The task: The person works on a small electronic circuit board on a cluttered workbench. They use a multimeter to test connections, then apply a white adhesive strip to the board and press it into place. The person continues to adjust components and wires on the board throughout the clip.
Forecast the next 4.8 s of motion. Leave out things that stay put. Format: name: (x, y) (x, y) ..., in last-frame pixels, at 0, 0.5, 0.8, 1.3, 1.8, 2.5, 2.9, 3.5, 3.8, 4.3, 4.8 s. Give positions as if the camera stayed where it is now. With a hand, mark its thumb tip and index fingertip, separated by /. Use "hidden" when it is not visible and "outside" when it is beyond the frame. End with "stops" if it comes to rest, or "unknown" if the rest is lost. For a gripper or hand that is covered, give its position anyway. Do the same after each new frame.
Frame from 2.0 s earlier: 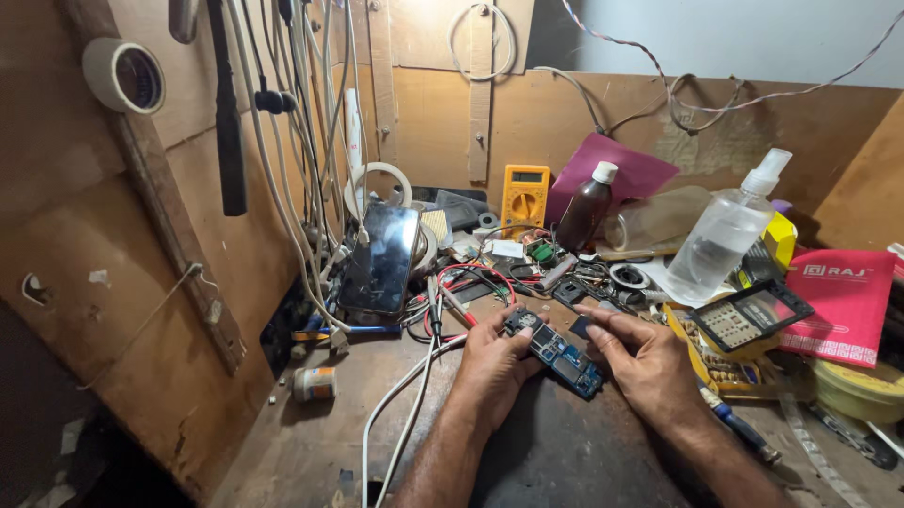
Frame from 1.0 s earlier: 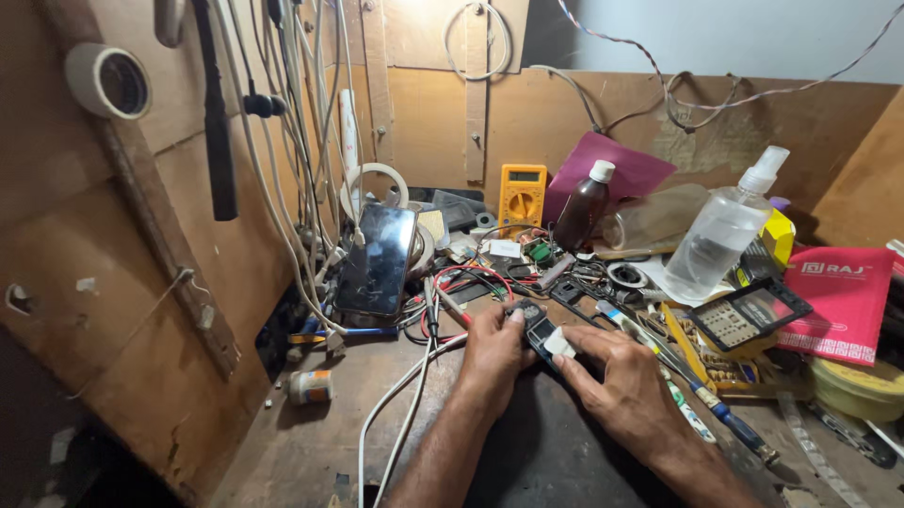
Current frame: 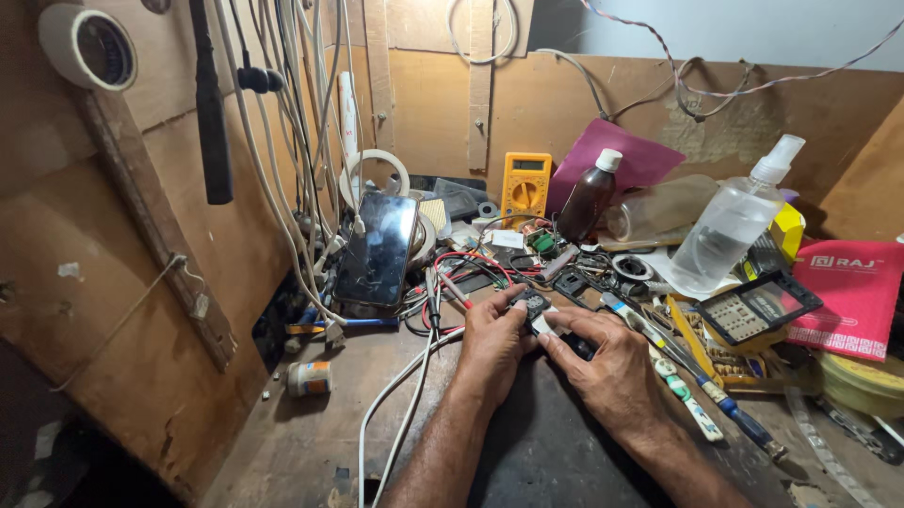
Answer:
left hand: (524, 301)/(531, 285) (524, 304)/(530, 285) (524, 303)/(529, 285) (523, 303)/(530, 284) (521, 305)/(530, 285) (521, 304)/(528, 287) (520, 305)/(525, 287) (519, 301)/(528, 285) (517, 294)/(526, 280) (530, 283)/(543, 287) (555, 311)/(550, 306)
right hand: (546, 341)/(551, 315) (546, 346)/(547, 317) (545, 346)/(547, 318) (543, 349)/(545, 322) (542, 356)/(542, 323) (549, 359)/(550, 298) (556, 361)/(545, 311) (574, 337)/(578, 297) (585, 323)/(581, 317) (566, 319)/(561, 319) (577, 310)/(574, 312)

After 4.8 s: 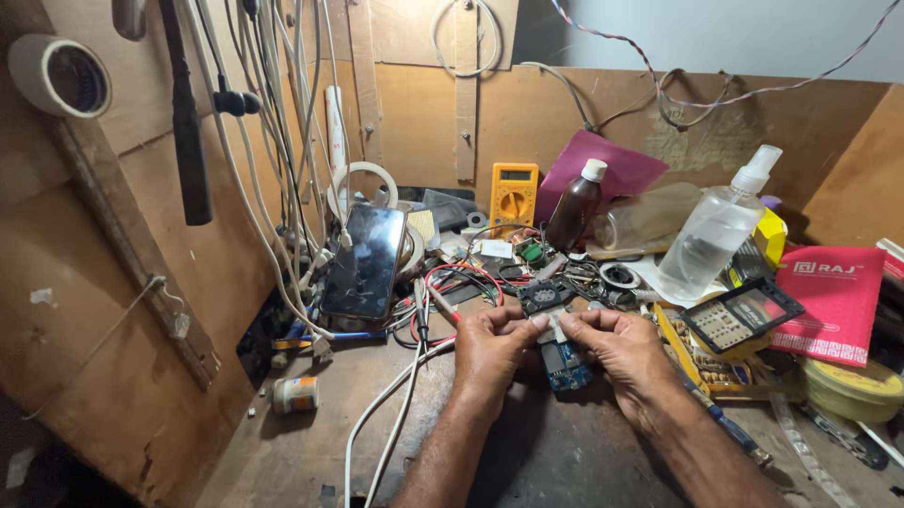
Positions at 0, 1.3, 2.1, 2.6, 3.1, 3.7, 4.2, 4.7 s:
left hand: (544, 320)/(540, 315) (544, 326)/(548, 325) (530, 305)/(549, 308) (524, 312)/(532, 304) (522, 314)/(524, 303) (524, 313)/(523, 298) stops
right hand: (566, 319)/(563, 321) (573, 325)/(568, 321) (567, 315)/(564, 315) (550, 341)/(550, 323) (546, 345)/(544, 327) (552, 349)/(543, 320) (549, 364)/(539, 322) (564, 321)/(564, 310)

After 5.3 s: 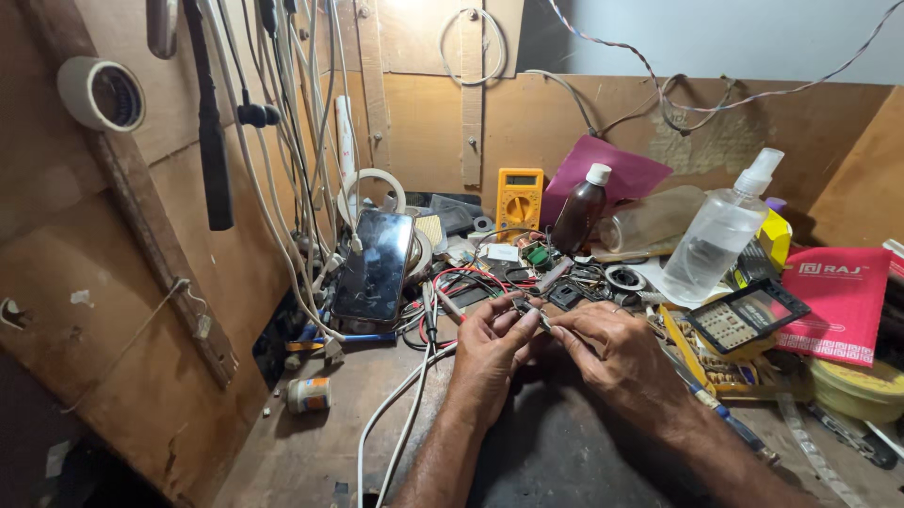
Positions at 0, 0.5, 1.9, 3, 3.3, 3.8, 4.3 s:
left hand: (529, 314)/(522, 296) (530, 313)/(528, 289) (526, 307)/(531, 294) (515, 299)/(526, 294) (517, 306)/(526, 303) (512, 304)/(529, 305) (508, 304)/(524, 288)
right hand: (559, 337)/(553, 326) (553, 335)/(548, 319) (543, 345)/(540, 318) (547, 340)/(546, 307) (551, 336)/(555, 279) (558, 326)/(565, 293) (560, 326)/(548, 321)

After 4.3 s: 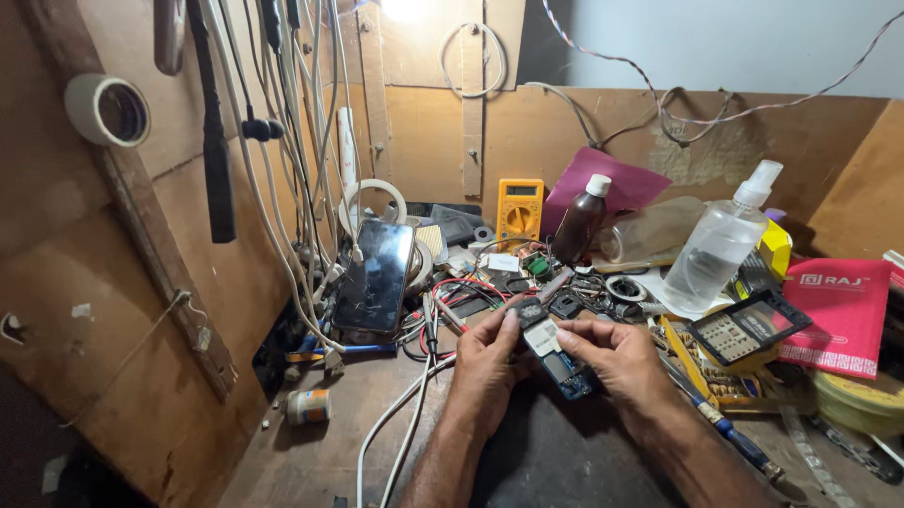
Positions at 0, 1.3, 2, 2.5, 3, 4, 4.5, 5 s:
blue phone circuit board: (551, 349) (565, 355) (564, 357) (565, 348) (561, 353) (563, 359) (570, 359) (573, 364)
small white-backed display panel: (542, 337) (561, 345) (560, 344) (560, 333) (556, 338) (561, 347) (563, 345) (566, 352)
left hand: (511, 315)/(527, 299) (539, 335)/(544, 332) (538, 338)/(549, 329) (539, 330)/(546, 321) (542, 333)/(544, 333) (546, 334)/(550, 328) (517, 316)/(540, 317) (532, 315)/(557, 304)
right hand: (563, 337)/(551, 332) (580, 332)/(574, 328) (580, 334)/(572, 332) (582, 329)/(567, 329) (575, 341)/(564, 337) (580, 341)/(572, 345) stops

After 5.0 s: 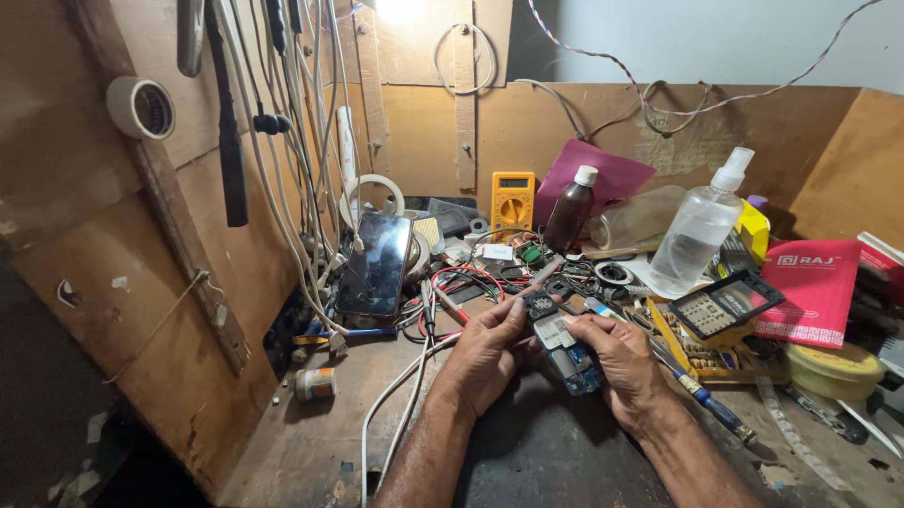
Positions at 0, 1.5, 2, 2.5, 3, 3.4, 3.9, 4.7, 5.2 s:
blue phone circuit board: (562, 343) (533, 327) (537, 335) (533, 341) (533, 341) (535, 337) (532, 342) stops
small white-backed display panel: (555, 332) (525, 319) (529, 326) (528, 330) (527, 332) (529, 328) (528, 333) stops
left hand: (522, 297)/(546, 287) (500, 300)/(513, 290) (496, 295)/(520, 294) (496, 295)/(525, 291) (499, 295)/(526, 293) (501, 291)/(532, 296) (498, 296)/(523, 290) (497, 294)/(526, 292) (497, 296)/(519, 288)
right hand: (572, 324)/(561, 324) (529, 341)/(524, 318) (556, 310)/(546, 304) (549, 313)/(542, 311) (547, 313)/(545, 305) (554, 314)/(549, 309) (549, 301)/(542, 308) (549, 305)/(541, 315) (559, 307)/(550, 316)

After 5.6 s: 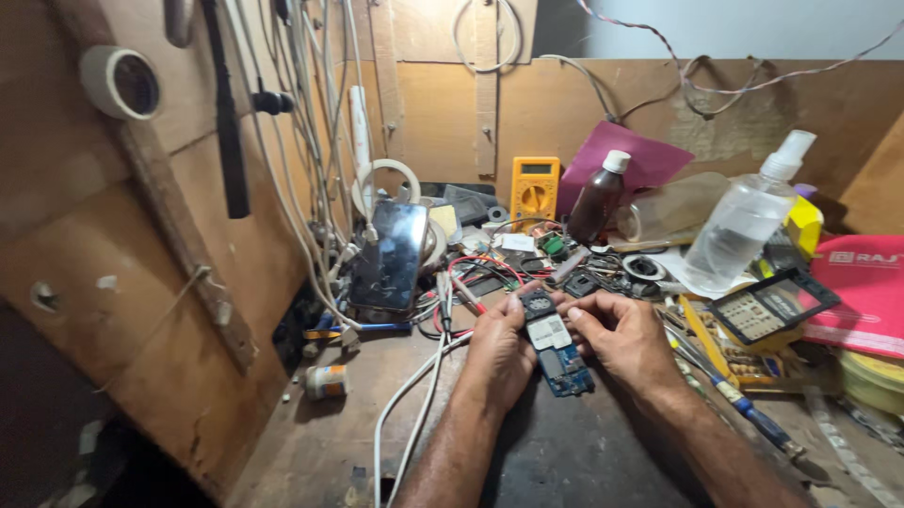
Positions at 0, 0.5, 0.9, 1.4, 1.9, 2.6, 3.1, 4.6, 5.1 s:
small white-backed display panel: (548, 332) (547, 332) (546, 331) (548, 333) (545, 331) (547, 332) (545, 333) (555, 325) (575, 315)
left hand: (514, 291)/(537, 281) (512, 294)/(538, 283) (521, 295)/(537, 285) (517, 292)/(539, 280) (514, 292)/(533, 280) (515, 292)/(534, 279) (514, 294)/(535, 282) (536, 292)/(549, 297) (521, 295)/(542, 291)
right hand: (570, 312)/(564, 316) (567, 311)/(564, 312) (570, 311)/(561, 314) (567, 309)/(564, 315) (582, 316)/(572, 323) (584, 330)/(578, 337) (582, 324)/(573, 336) (562, 345)/(566, 332) (594, 323)/(602, 318)

